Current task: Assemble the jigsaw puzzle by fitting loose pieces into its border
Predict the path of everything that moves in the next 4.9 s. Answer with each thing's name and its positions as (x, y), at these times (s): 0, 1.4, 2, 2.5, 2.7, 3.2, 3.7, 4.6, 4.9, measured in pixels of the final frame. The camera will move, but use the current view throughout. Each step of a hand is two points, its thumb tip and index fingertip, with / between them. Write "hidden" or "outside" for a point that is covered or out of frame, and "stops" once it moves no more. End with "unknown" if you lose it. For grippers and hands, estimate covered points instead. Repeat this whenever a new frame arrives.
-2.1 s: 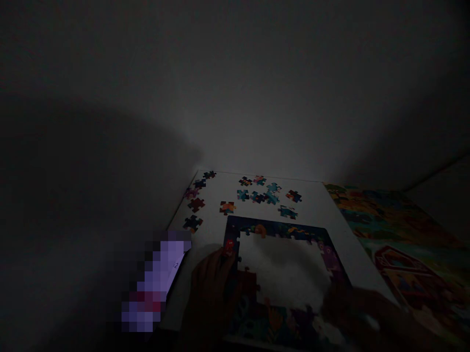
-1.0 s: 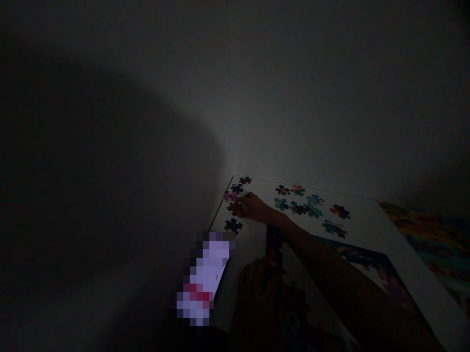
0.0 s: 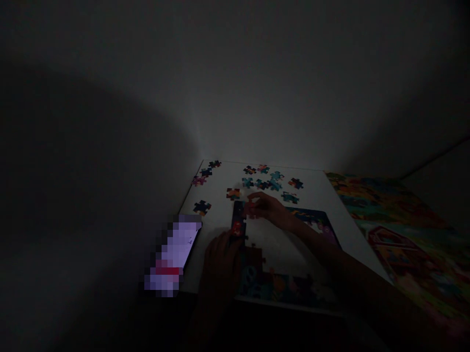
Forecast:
dark red puzzle piece: (250, 209) (256, 237) stops
left hand: (233, 252)/(242, 240) (238, 252)/(243, 242) (240, 255)/(246, 243) (240, 254)/(246, 243) (240, 254)/(247, 242) (241, 254)/(247, 242) (243, 256)/(252, 243) (241, 248)/(249, 245) (240, 249)/(248, 245)
right hand: (248, 212)/(248, 200) (256, 240)/(253, 231) (258, 237)/(253, 233) (257, 238)/(251, 237) (256, 238)/(251, 237) (255, 238)/(251, 237) (256, 238)/(252, 238) (280, 200)/(278, 199) (300, 193)/(301, 190)

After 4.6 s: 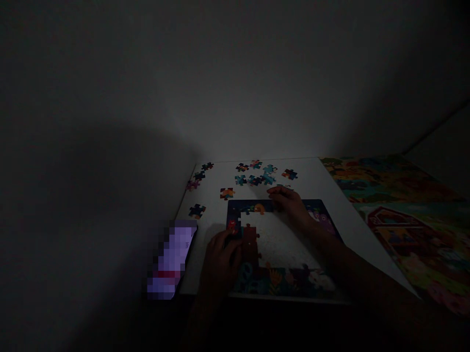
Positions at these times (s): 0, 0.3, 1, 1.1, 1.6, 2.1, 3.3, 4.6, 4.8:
left hand: (236, 247)/(243, 242) (235, 248)/(242, 242) (234, 248)/(241, 243) (235, 247)/(242, 243) (234, 248)/(241, 241) (230, 247)/(237, 233) (230, 247)/(235, 227) (223, 235)/(225, 222) (221, 221)/(214, 210)
right hand: (270, 195)/(269, 193) (291, 184)/(292, 181) (324, 166)/(331, 163) (317, 165)/(323, 162) (272, 173)/(271, 171) (270, 180)/(267, 179) (270, 185)/(264, 183) (294, 179)/(289, 174) (294, 178)/(289, 175)

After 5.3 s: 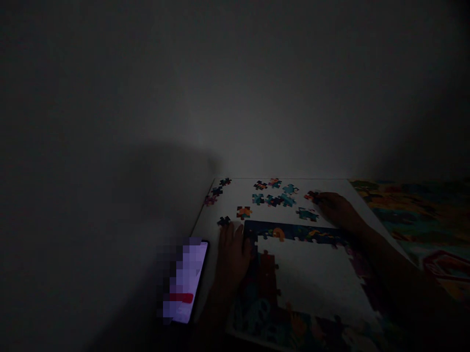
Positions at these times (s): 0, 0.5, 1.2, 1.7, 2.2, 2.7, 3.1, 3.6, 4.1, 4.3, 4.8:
navy puzzle piece with yellow corner: (225, 221) (232, 226) (231, 224) (233, 225) (244, 215) (265, 233) (267, 237) (286, 209) (264, 205) (264, 207) (261, 209)
left hand: (243, 238)/(241, 227) (239, 256)/(249, 246) (249, 266)/(258, 256) (248, 266)/(258, 256) (248, 266)/(257, 256) (249, 265)/(257, 256) (248, 265)/(257, 255) (248, 264)/(257, 255) (248, 266)/(257, 257) (247, 266)/(257, 256) (247, 266)/(256, 253)
right hand: (319, 202)/(314, 198) (320, 201)/(315, 198) (231, 232)/(231, 219) (232, 233)/(234, 218) (246, 219)/(248, 211) (265, 232)/(265, 224) (266, 234)/(266, 227) (288, 210)/(295, 210) (269, 206)/(267, 198) (268, 206)/(265, 202) (261, 208)/(262, 208)

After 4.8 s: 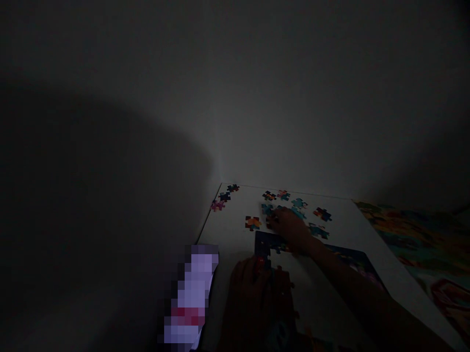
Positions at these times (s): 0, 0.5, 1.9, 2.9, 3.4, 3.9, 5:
orange and navy puzzle piece: (322, 214) (322, 214) (322, 214) (322, 214) (329, 214) (334, 212) (341, 216)
pink and teal puzzle piece: (283, 195) (283, 195) (299, 194) stops
left hand: (262, 283)/(272, 269) (262, 284)/(267, 265) (259, 283)/(267, 269) (260, 279)/(269, 265) (256, 278)/(262, 265) (258, 277)/(264, 264) (259, 277)/(267, 265)
right hand: (272, 220)/(272, 220) (233, 201)/(228, 197) (304, 198)/(295, 196) (340, 209)/(331, 203) (324, 217)/(325, 211) (328, 217)/(327, 210) (310, 216)/(304, 215)

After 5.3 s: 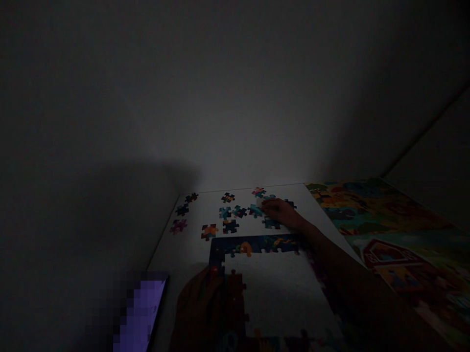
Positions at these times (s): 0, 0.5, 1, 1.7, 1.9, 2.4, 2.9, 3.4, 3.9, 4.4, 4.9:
left hand: (212, 293)/(221, 276) (212, 295)/(221, 277) (212, 295)/(222, 277) (214, 292)/(221, 275) (213, 292)/(221, 275) (213, 294)/(221, 277) (213, 295)/(221, 277) (213, 293)/(221, 274) (210, 290)/(219, 274) (214, 234)/(216, 227) (210, 232)/(216, 224)
right hand: (264, 211)/(260, 211) (263, 210)/(261, 211) (267, 206)/(264, 206) (286, 194)/(284, 194) (285, 194)/(283, 195) (281, 199)/(279, 198) (282, 200)/(281, 201) (295, 196)/(291, 193) (296, 196)/(291, 194) (291, 199)/(288, 198) (289, 200)/(287, 199)

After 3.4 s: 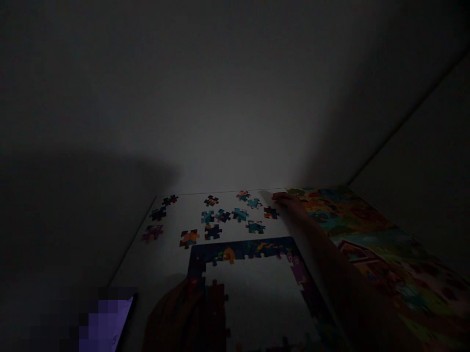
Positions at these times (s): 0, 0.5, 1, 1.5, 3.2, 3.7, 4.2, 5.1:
left hand: (191, 310)/(201, 288) (187, 307)/(199, 287) (195, 242)/(197, 233) (190, 239)/(197, 230) (186, 249)/(199, 246) (185, 246)/(197, 240) (188, 244)/(198, 236) (192, 240)/(200, 232)
right hand: (278, 200)/(274, 198) (279, 201)/(274, 199) (273, 203)/(271, 203) (272, 204)/(270, 203) (268, 215)/(268, 206) (270, 214)/(269, 205) unknown

